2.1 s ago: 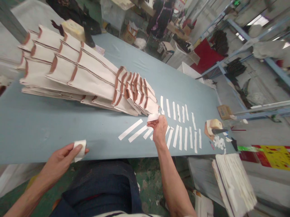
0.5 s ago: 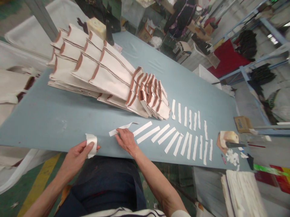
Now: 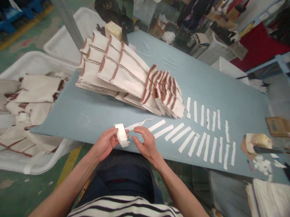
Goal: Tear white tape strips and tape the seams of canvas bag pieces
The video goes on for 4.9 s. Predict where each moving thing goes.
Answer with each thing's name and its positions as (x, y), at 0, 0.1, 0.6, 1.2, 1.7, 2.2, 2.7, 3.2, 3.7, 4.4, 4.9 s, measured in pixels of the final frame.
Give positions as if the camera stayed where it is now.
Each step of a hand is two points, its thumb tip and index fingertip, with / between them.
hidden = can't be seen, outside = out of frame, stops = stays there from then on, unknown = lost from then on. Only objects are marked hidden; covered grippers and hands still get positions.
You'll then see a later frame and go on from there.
roll of white tape: (121, 135) (124, 134) (139, 140) (155, 145) (153, 152) (129, 145) (104, 138) (90, 133) (82, 134) (86, 135) (98, 131)
white tape strip: hidden hidden hidden (156, 137) (174, 130) (176, 129) (178, 127) (152, 115) (138, 113) (127, 118) (123, 119)
left hand: (122, 129)/(125, 129) (125, 129)/(128, 129) (142, 135)/(141, 137) (163, 146)/(158, 143) (157, 161)/(152, 167) unknown
right hand: (135, 136)/(133, 131) (132, 139)/(131, 133) (141, 141)/(138, 143) (163, 135)/(160, 139) (192, 122)/(188, 126) (209, 117)/(205, 123) (186, 124)/(184, 128) (156, 110)/(155, 115) (139, 112)/(139, 115) (113, 129)/(115, 127) (114, 132)/(112, 126)

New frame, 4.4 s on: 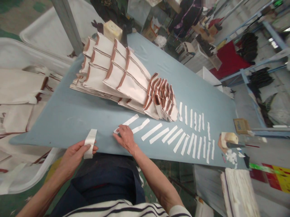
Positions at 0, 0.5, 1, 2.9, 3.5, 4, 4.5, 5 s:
roll of white tape: (90, 145) (107, 141) (130, 143) (94, 168) (83, 152) (71, 150) (53, 150) (75, 147)
white tape strip: hidden hidden hidden (178, 123) (146, 118) (129, 115) (111, 122) (106, 125)
left hand: (94, 144)/(94, 147) (108, 135)/(112, 132) (128, 136)/(134, 135) (101, 162)/(96, 174) (90, 147)/(91, 153) (76, 144)/(80, 149) (57, 142)/(63, 148) (75, 135)/(82, 137)
right hand: (114, 134)/(116, 132) (123, 141)/(121, 135) (134, 148)/(131, 147) (188, 121)/(183, 123) (152, 115)/(149, 118) (135, 113)/(133, 116) (103, 123)/(102, 127) (104, 132)/(102, 129)

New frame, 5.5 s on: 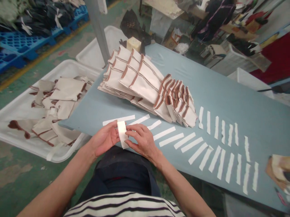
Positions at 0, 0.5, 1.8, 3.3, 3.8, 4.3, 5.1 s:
roll of white tape: (122, 133) (133, 143) (94, 122) (72, 120) (63, 118) (58, 118) (84, 123)
white tape strip: hidden hidden (108, 120) (142, 113) (124, 111) (113, 114) (108, 115)
left hand: (119, 122)/(127, 123) (129, 130)/(138, 132) (99, 123)/(100, 129) (71, 120)/(68, 129) (65, 116)/(65, 127) (60, 112)/(66, 123) (78, 111)/(90, 112)
right hand: (125, 139)/(123, 135) (138, 146)/(135, 147) (105, 117)/(107, 122) (142, 108)/(139, 110) (122, 108)/(121, 110) (97, 119)/(99, 117) (89, 128)/(87, 121)

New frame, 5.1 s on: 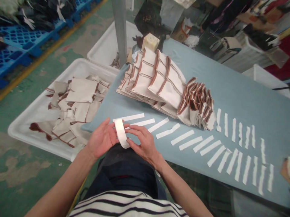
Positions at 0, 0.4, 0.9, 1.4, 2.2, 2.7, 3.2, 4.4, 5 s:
roll of white tape: (121, 133) (143, 138) (144, 146) (116, 145) (87, 142) (79, 140) (78, 134) (74, 127) (115, 133)
white tape strip: hidden hidden (153, 143) (126, 136) (125, 119) (150, 111) (138, 107) (118, 112) (118, 112)
left hand: (111, 119)/(123, 121) (133, 124)/(146, 127) (146, 137)/(148, 138) (123, 136)/(127, 138) (86, 147)/(82, 156) (80, 143)/(79, 150) (79, 132)/(83, 140) (73, 120)/(82, 121) (102, 117)/(120, 119)
right hand: (128, 138)/(126, 132) (149, 148)/(146, 146) (155, 141)/(152, 144) (128, 135)/(127, 137) (145, 108)/(147, 115) (154, 107)/(154, 111) (142, 107)/(140, 108) (108, 118)/(109, 114) (122, 144)/(118, 141)

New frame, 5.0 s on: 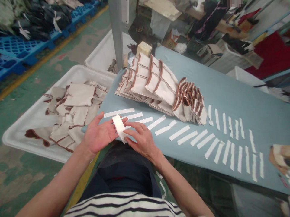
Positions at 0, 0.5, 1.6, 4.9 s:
roll of white tape: (119, 127) (125, 136) (123, 131) (168, 124)
white tape strip: hidden hidden (132, 131) (192, 92)
left hand: (106, 113)/(122, 115) (113, 121)/(126, 120) (123, 122)/(129, 124) (174, 120)/(168, 127)
right hand: (126, 136)/(122, 133) (131, 137)/(127, 139) (134, 130)/(132, 133) (186, 102)/(183, 104)

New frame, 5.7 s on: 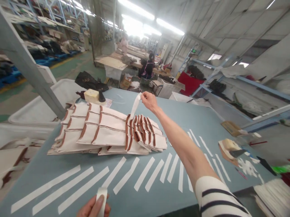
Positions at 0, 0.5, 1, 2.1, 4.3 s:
roll of white tape: hidden hidden (112, 184) (105, 191) hidden
white tape strip: (135, 107) (126, 109) (129, 126) stops
right hand: (142, 96)/(141, 98) (133, 108)/(131, 108) (131, 140)/(131, 136) (109, 209)/(102, 206) (150, 94)/(148, 96)

